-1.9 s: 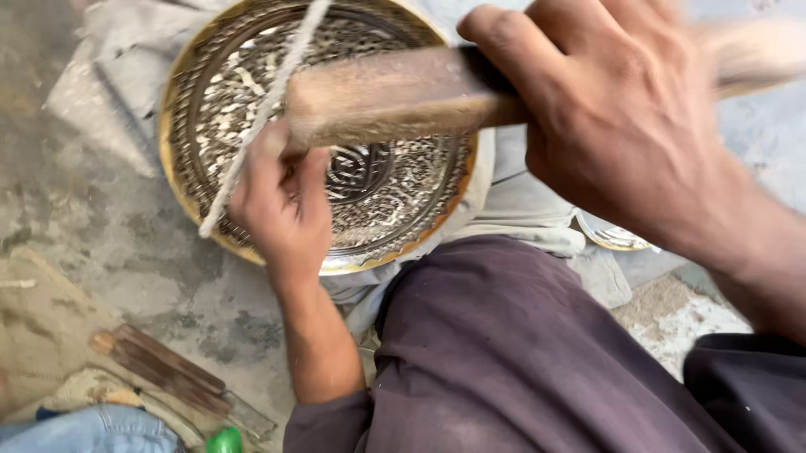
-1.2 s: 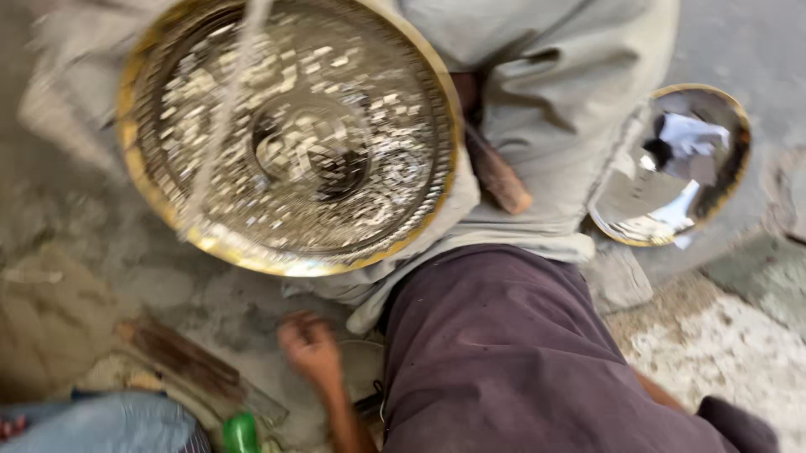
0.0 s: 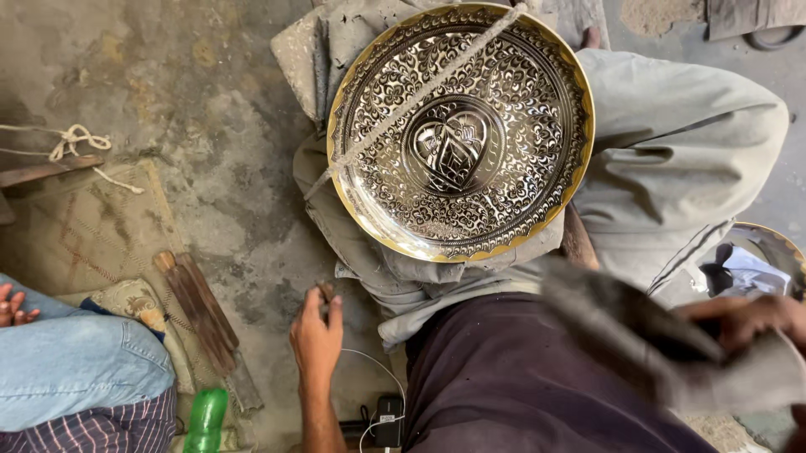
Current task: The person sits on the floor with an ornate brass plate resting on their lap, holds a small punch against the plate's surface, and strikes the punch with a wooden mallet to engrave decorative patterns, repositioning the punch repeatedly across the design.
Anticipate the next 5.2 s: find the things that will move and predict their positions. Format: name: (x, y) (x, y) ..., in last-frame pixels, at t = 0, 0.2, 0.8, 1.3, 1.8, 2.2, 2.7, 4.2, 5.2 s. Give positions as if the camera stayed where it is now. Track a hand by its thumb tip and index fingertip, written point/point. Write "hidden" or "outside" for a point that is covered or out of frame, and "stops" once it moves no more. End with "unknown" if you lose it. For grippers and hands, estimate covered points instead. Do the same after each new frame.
wooden mallet: (577, 239) (577, 239) (577, 239) (577, 239) (577, 239) (577, 239) (573, 243) (532, 159) (636, 110)
small engraving punch: (325, 296) (347, 281) (367, 289) (372, 275) (373, 280) (348, 274) (430, 146) (339, 275) (405, 163)
dark grey rag: (655, 346) hidden hidden hidden (563, 325) hidden hidden hidden hidden
left hand: (341, 294)/(330, 284) (361, 288)/(353, 285) (377, 292)/(369, 285) (383, 284)/(372, 271) (385, 286)/(374, 276) (368, 271)/(355, 262) (453, 152)/(432, 129) (368, 265)/(336, 257) (435, 166)/(411, 149)
right hand: (665, 329)/(673, 316) (638, 360)/(645, 338) outside/(575, 444) (613, 432)/(579, 406) (579, 407)/(554, 381) (656, 369)/(675, 358) (541, 198)/(558, 157) (609, 200)/(555, 185) (651, 179)/(625, 136)

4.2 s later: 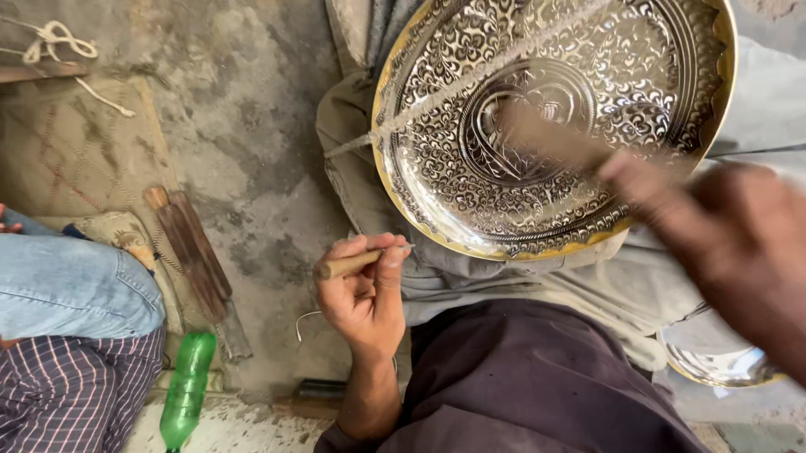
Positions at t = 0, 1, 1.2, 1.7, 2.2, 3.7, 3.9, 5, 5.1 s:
wooden mallet: (598, 157) (732, 115) (774, 70) (643, 61) (641, 55) (625, 50) (618, 52) (643, 15) outside
small engraving punch: (359, 262) (457, 144) (482, 136) (488, 155) (496, 178) (503, 162) (503, 167) (519, 142) (513, 136)
left hand: (393, 254)/(359, 241) (494, 154)/(467, 128) (516, 144)/(492, 121) (522, 147)/(504, 140) (528, 140)/(514, 151) (538, 140)/(526, 131) (541, 143)/(524, 128) stops
right hand: (681, 222)/(624, 195) (723, 201)/(707, 145) (749, 182)/(746, 114) (749, 83)/outside (699, 53)/outside (766, 47)/outside (695, 40)/outside (772, 7)/outside (763, 8)/outside

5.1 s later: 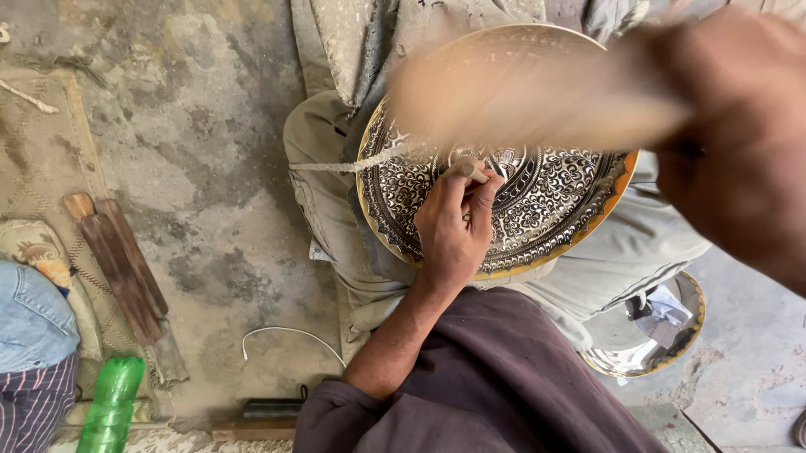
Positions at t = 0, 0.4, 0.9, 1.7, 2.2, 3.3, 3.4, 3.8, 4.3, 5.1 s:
wooden mallet: (579, 94) (576, 120) (574, 136) (580, 154) (580, 143) (627, 125) (616, 153) (612, 153) (619, 148) (668, 108)
small engraving punch: (472, 171) (474, 184) hidden hidden (475, 187) (488, 173) (488, 175) (490, 182) (490, 185) (498, 171)
right hand: (654, 108)/(606, 76) (660, 115)/(614, 80) (676, 162)/(634, 84) (669, 160)/(651, 108) (683, 165)/(650, 119) (705, 154)/(678, 97) (699, 148)/(675, 106) (708, 150)/(676, 116) (710, 157)/(676, 118) (701, 146)/(679, 116)

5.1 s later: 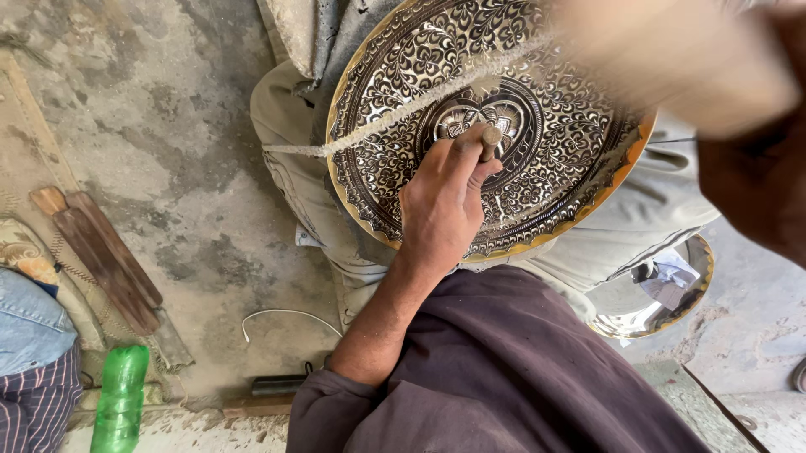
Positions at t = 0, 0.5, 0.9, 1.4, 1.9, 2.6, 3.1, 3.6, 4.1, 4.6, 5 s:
wooden mallet: (686, 57) (656, 85) (709, 62) (643, 91) (682, 136) (734, 193) (607, 106) (531, 120) (556, 181) (662, 95) (609, 162)
small engraving punch: (490, 141) (491, 141) (493, 142) (489, 143) (347, 206) (441, 138) (416, 159) (421, 164) (443, 149) (468, 133) (516, 149)
left hand: (497, 160)/(489, 130) (496, 161)/(493, 131) (495, 159)/(492, 126) (485, 159)/(490, 128) (379, 208)/(363, 200) (463, 151)/(451, 141) (451, 161)/(435, 158) (451, 164)/(435, 158) (443, 174)/(427, 168) (481, 159)/(473, 124) (474, 154)/(510, 135)
right hand: (723, 102)/(699, 66) (699, 117)/(700, 96) (694, 108)/(701, 80) (684, 117)/(708, 86) (693, 160)/(721, 144) (676, 205)/(693, 186) (616, 198)/(650, 120) (599, 126)/(615, 33) (657, 163)/(641, 86) (647, 180)/(715, 106) (641, 211)/(674, 156)

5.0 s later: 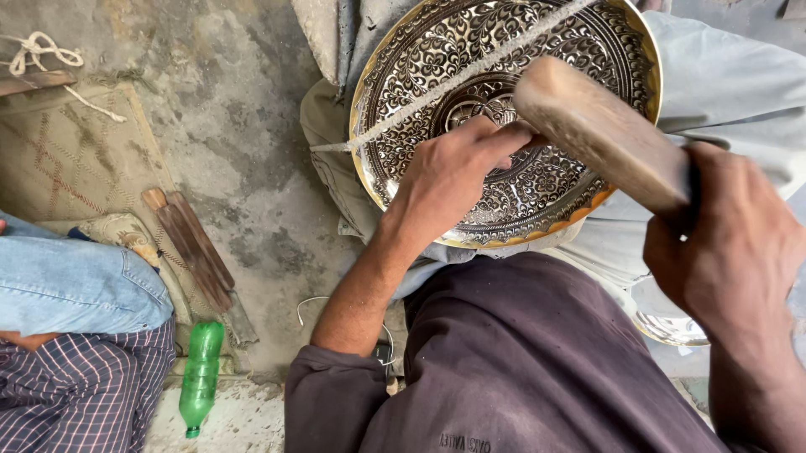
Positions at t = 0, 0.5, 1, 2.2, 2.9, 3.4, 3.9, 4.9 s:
wooden mallet: (623, 148) (709, 102) (494, 112) (461, 81) (523, 103) (530, 119) (585, 124) (683, 66)
small engraving punch: (534, 141) (449, 144) (453, 160) (453, 150) (456, 156) (443, 153) (429, 149) (468, 131)
left hand: (493, 147)/(527, 127) (477, 150)/(463, 144) (479, 153)/(463, 144) (478, 155)/(466, 148) (476, 155)/(466, 152) (474, 156)/(462, 145) (460, 153)/(446, 136) (484, 147)/(469, 135)
right hand: (661, 198)/(689, 139) (647, 199)/(691, 167) (593, 129)/(580, 69) (559, 118)/(552, 58) (567, 100)/(565, 60) (582, 119)/(596, 80) (650, 151)/(656, 89) (724, 101)/(689, 41)

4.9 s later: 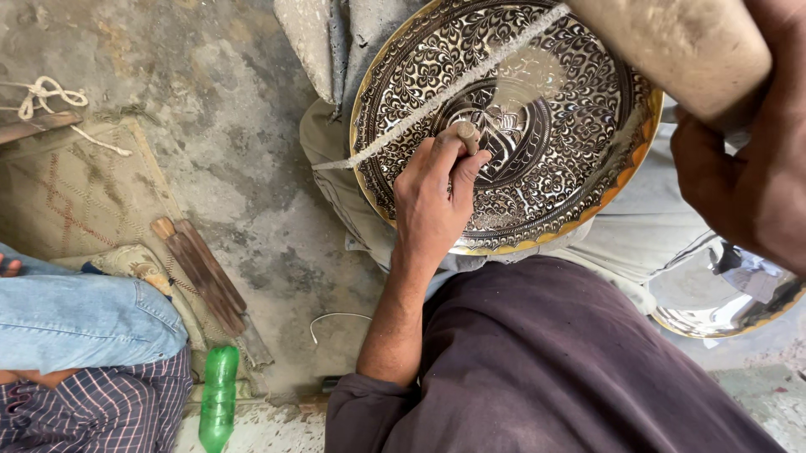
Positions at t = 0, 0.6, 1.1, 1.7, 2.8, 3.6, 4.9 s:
wooden mallet: (686, 50) (616, 105) (608, 119) (588, 88) (543, 64) (555, 43) (748, 107)
small engraving punch: (469, 136) (473, 143) (474, 141) (442, 144) (452, 143) (455, 138) (525, 141)
left hand: (486, 151)/(470, 139) (486, 150)/(471, 129) (486, 149)/(474, 128) (470, 146)/(458, 147) (476, 140)/(460, 137) (477, 144)/(462, 138) (526, 167)/(527, 123)
right hand: (734, 82)/(690, 24) (699, 128)/(686, 36) (714, 141)/(687, 71) (720, 106)/(652, 15) (643, 36)/outside (667, 58)/(610, 6) (773, 156)/(742, 98)

